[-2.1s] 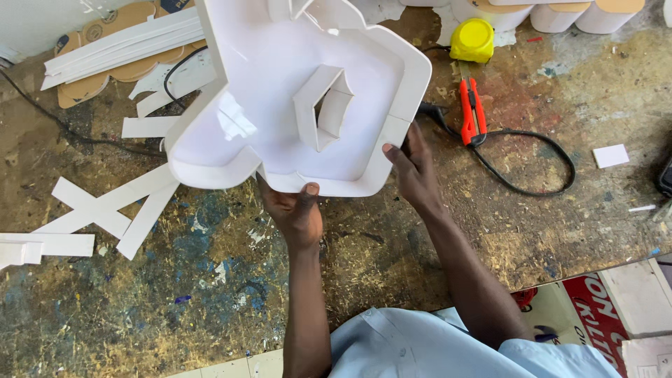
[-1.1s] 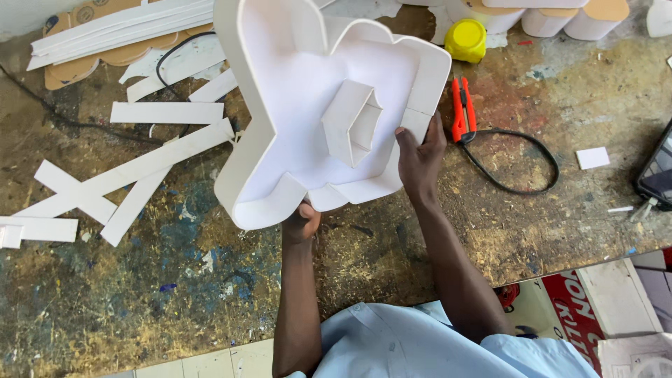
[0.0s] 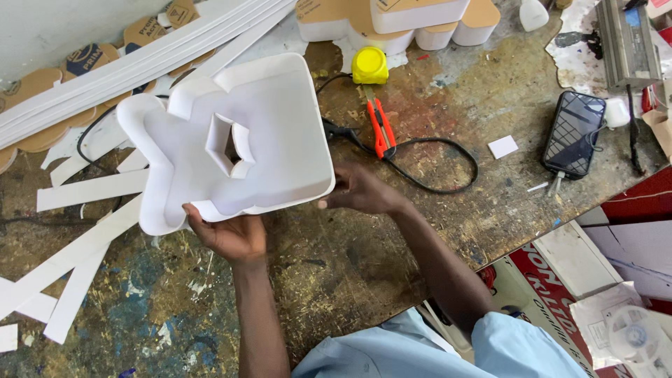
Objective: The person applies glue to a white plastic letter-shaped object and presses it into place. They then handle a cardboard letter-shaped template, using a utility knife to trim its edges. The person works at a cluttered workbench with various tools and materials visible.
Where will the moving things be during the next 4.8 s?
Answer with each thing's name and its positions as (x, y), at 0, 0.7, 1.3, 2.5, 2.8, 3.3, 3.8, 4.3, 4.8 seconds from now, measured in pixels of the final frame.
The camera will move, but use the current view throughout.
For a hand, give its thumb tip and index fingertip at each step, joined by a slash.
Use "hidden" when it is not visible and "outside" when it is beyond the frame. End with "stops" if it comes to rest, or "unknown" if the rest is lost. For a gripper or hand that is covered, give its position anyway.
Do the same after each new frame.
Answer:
large white hollow letter with brown paper face: (226, 145) (231, 68) (389, 0) outside outside stops
D-shaped white letter block with brown paper face: (420, 11) outside (528, 1) (481, 18) (470, 4) outside outside outside outside
left hand: (182, 210)/(192, 179) (312, 117)/(258, 86) (444, 25)/outside (404, 49)/outside (374, 76)/(368, 24) (379, 67)/(368, 19) (381, 68)/(368, 18) (402, 28)/outside (386, 35)/outside
right hand: (315, 213)/(303, 182) (438, 40)/outside (496, 41)/(548, 9) (468, 64)/(476, 32) (450, 53)/(457, 17) outside outside outside (413, 1)/outside

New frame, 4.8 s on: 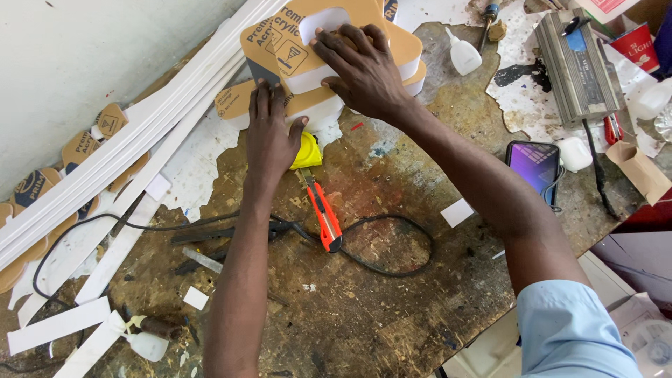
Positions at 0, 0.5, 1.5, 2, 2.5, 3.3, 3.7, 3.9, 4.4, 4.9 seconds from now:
D-shaped white letter block with brown paper face: (341, 44) (342, 43) (341, 46) (341, 43) (324, 39) stops
left hand: (307, 119)/(280, 86) (321, 118)/(282, 79) (321, 119)/(279, 77) (317, 121)/(286, 78) (304, 140)/(259, 98) (168, 318)/(158, 293) (91, 341)/(90, 328) (116, 323)/(122, 312) (95, 329)/(98, 318) (34, 279)/(20, 274)
right hand: (323, 85)/(314, 45) (324, 84)/(321, 47) (326, 75)/(323, 46) (325, 75)/(320, 45) (383, 112)/(409, 88) (219, 277)/(213, 246) (214, 277)/(209, 254) (208, 281)/(205, 256) (206, 265)/(210, 255) (76, 242)/(57, 221)

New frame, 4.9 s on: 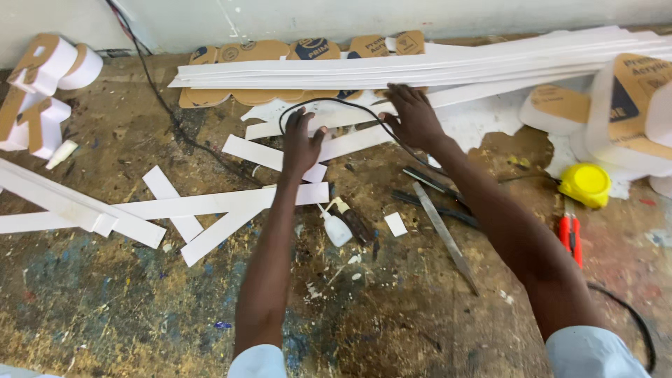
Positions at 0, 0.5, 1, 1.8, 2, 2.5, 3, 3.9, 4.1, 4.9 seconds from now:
bundle of long white strips: (430, 69) (411, 74) (401, 75) (316, 87) stops
flat brown cut-out of the word 'new': (262, 61) (262, 61) (262, 61) (262, 61) (262, 61) (272, 73) (265, 76) (257, 22) (271, 55) (272, 65)
left hand: (333, 119)/(318, 107) (328, 128)/(303, 106) (326, 128)/(303, 108) (322, 127)/(305, 117) (320, 126)/(304, 118) (321, 127)/(305, 123) (320, 127)/(305, 125) stops
right hand: (374, 115)/(376, 91) (330, 103)/(338, 71) (326, 80)/(342, 54) (323, 85)/(340, 88) (296, 82)/(323, 49) (293, 82)/(316, 41) (286, 79)/(306, 52) (308, 9)/(304, 15) (316, 56)/(315, 52) (331, 56)/(328, 60)

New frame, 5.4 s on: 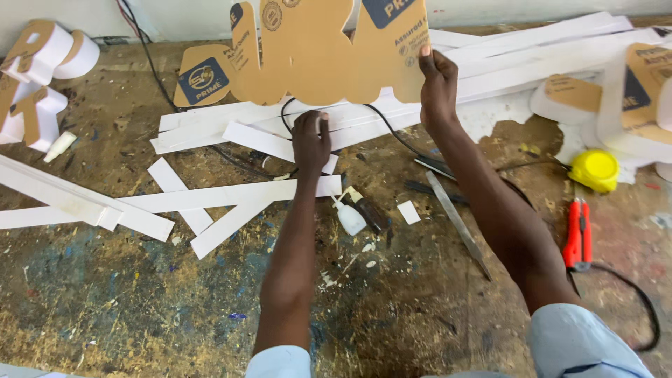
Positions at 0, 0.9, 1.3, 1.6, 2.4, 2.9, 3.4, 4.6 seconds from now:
flat brown cut-out of the word 'new': (328, 50) (332, 175) (300, 177) (287, 181) (289, 198) (253, 214) (241, 215) (381, 210)
flat metal file: (457, 223) (457, 223) (445, 195) (454, 191) (490, 141) (500, 160) stops
black corded hair straightener: (452, 187) (452, 187) (452, 187) (473, 183) (497, 140) stops
small white glue bottle: (350, 218) (350, 218) (350, 218) (350, 218) (350, 218) (350, 218) (351, 190) (654, 234)
brown spray bottle: (369, 212) (369, 212) (369, 212) (369, 212) (369, 212) (369, 212) (357, 211) (635, 238)
left hand: (326, 116)/(329, 115) (299, 206)/(304, 191) (267, 216)/(277, 203) (253, 223)/(261, 207) (248, 233)/(253, 203) (215, 242)/(226, 221) (196, 243)/(208, 219) (354, 234)/(348, 211)
right hand: (425, 49)/(404, 61) (452, 202)/(434, 199) (463, 248)/(449, 231) (477, 242)/(465, 226) (498, 179)/(488, 155) (379, 227)/(380, 200) (346, 209)/(343, 199) outside

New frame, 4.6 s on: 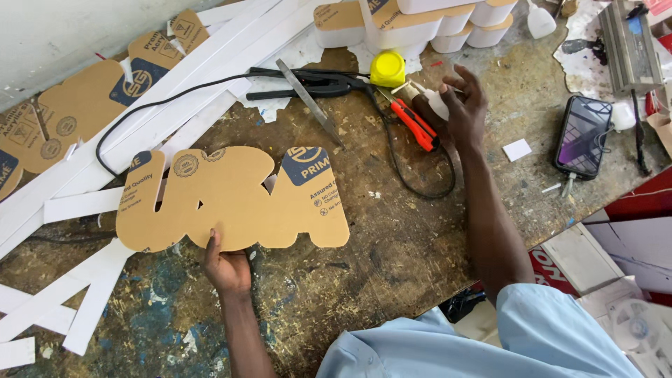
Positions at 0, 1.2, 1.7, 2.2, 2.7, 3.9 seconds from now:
flat brown cut-out of the word 'new': (233, 202) (240, 190) (227, 187) (231, 185) (238, 178) (205, 202)
small white glue bottle: (437, 103) (456, 88) stops
left hand: (216, 239)/(206, 219) (228, 236)/(218, 224) (228, 238)/(221, 229) (240, 226)/(232, 214) (265, 270)/(216, 236) (181, 245)/(207, 207)
right hand: (442, 87)/(454, 67) (452, 80)/(460, 81) (475, 108)/(497, 77) (330, 182)/(330, 179) (320, 189)/(323, 184) (302, 245)/(276, 245)

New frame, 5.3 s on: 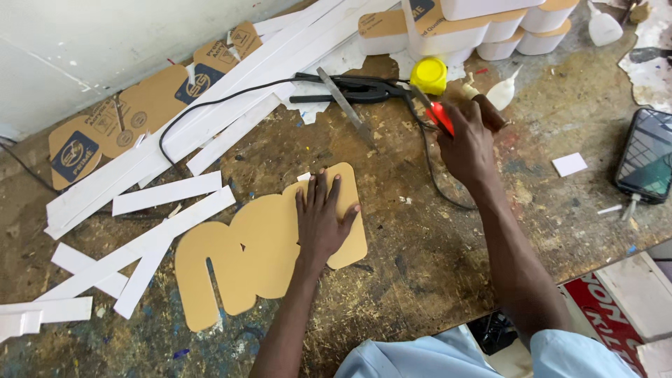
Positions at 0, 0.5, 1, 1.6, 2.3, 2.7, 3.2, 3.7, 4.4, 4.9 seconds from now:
flat brown cut-out of the word 'new': (268, 247) (248, 256) stops
orange utility knife: (440, 117) (370, 166) (350, 192) (326, 190) (326, 193) (321, 191) (332, 192) (350, 196) stops
left hand: (360, 213)/(339, 182) (327, 218)/(309, 192) (325, 174)/(322, 173) (320, 185)/(331, 191) (325, 188)/(333, 183) (322, 187)/(324, 180) (330, 190)/(338, 179) (357, 204)/(365, 196) (359, 212)/(364, 191) (357, 214)/(365, 195)
right hand: (439, 138)/(437, 110) (371, 170)/(372, 180) (356, 192)/(347, 198) (340, 235)/(328, 181) (353, 218)/(336, 189) (347, 237)/(341, 208) (363, 187)/(361, 175) (377, 166)/(365, 151) (382, 165)/(364, 155) (381, 173)/(378, 189)

